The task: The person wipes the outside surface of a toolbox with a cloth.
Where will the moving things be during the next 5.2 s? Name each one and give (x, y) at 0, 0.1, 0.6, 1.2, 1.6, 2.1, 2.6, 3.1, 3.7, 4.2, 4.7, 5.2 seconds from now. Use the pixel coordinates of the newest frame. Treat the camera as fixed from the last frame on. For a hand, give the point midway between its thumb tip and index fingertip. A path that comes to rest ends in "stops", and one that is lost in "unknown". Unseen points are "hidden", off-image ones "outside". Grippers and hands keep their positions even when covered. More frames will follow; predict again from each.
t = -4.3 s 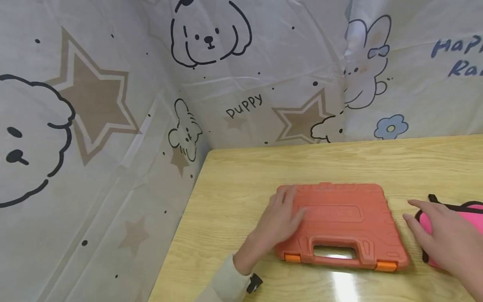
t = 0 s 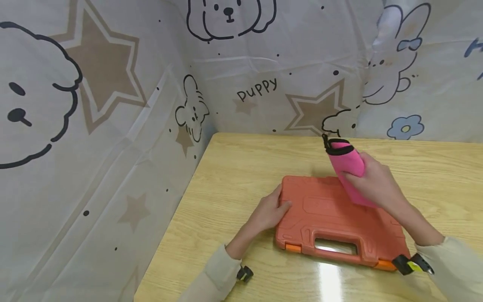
pink cloth with black trim: (352, 171) (339, 171) (314, 176) (306, 190) (309, 207) (311, 228) (317, 203) (340, 152) (334, 185) (347, 206) (353, 221) (373, 209)
right hand: (338, 169) (330, 171) (298, 185) (292, 199) (292, 221) (300, 240) (321, 196) (345, 156) (316, 195) (328, 220) (339, 235) (371, 212)

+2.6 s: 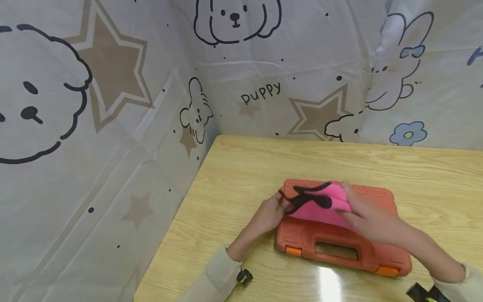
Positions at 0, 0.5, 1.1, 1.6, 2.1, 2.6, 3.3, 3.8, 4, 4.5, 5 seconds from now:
pink cloth with black trim: (318, 206) (343, 156) (336, 189) (349, 210) (355, 225) (375, 213) (390, 197) (396, 213) (398, 225) (401, 251) (389, 217)
right hand: (323, 199) (348, 160) (318, 198) (330, 223) (340, 238) (373, 216) (381, 199) (379, 221) (378, 232) (365, 274) unknown

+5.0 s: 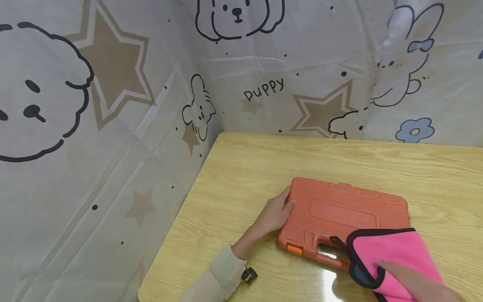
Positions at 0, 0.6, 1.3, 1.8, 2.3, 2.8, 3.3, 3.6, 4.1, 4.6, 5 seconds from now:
pink cloth with black trim: (393, 217) (380, 179) (317, 162) (304, 171) (318, 171) (347, 175) (369, 178) (384, 182) (402, 181) (413, 190) (422, 206)

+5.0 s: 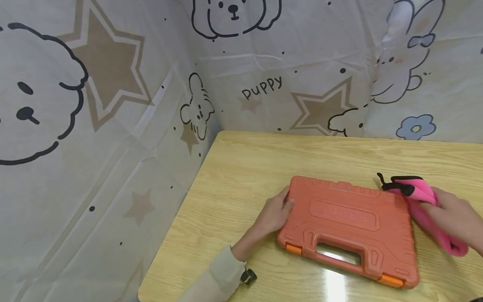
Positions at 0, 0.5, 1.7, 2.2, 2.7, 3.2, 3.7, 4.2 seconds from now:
pink cloth with black trim: (423, 206) (430, 226) hidden hidden (424, 240) (342, 222) (312, 241) (316, 246)
right hand: (408, 196) (412, 215) unknown

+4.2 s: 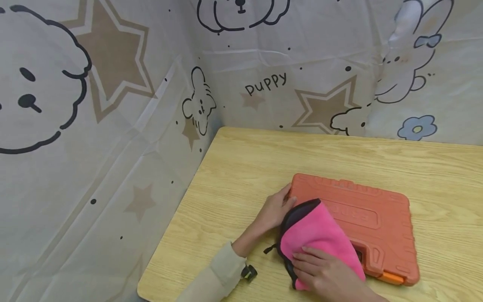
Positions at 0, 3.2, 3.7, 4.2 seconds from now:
left hand: (288, 187) (289, 188) (290, 187) (300, 186)

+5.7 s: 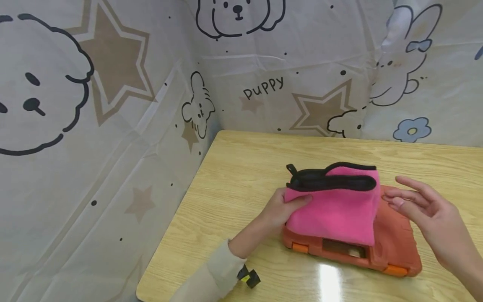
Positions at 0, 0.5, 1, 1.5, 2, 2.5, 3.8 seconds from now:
pink cloth with black trim: (334, 204) (284, 179) (263, 170) (287, 177) (290, 180) (287, 188) (290, 229)
left hand: (306, 192) (267, 173) (252, 166) (283, 182) (285, 190) (283, 201) (284, 227)
right hand: (382, 187) (389, 194) (387, 202) (387, 203) (386, 204) stops

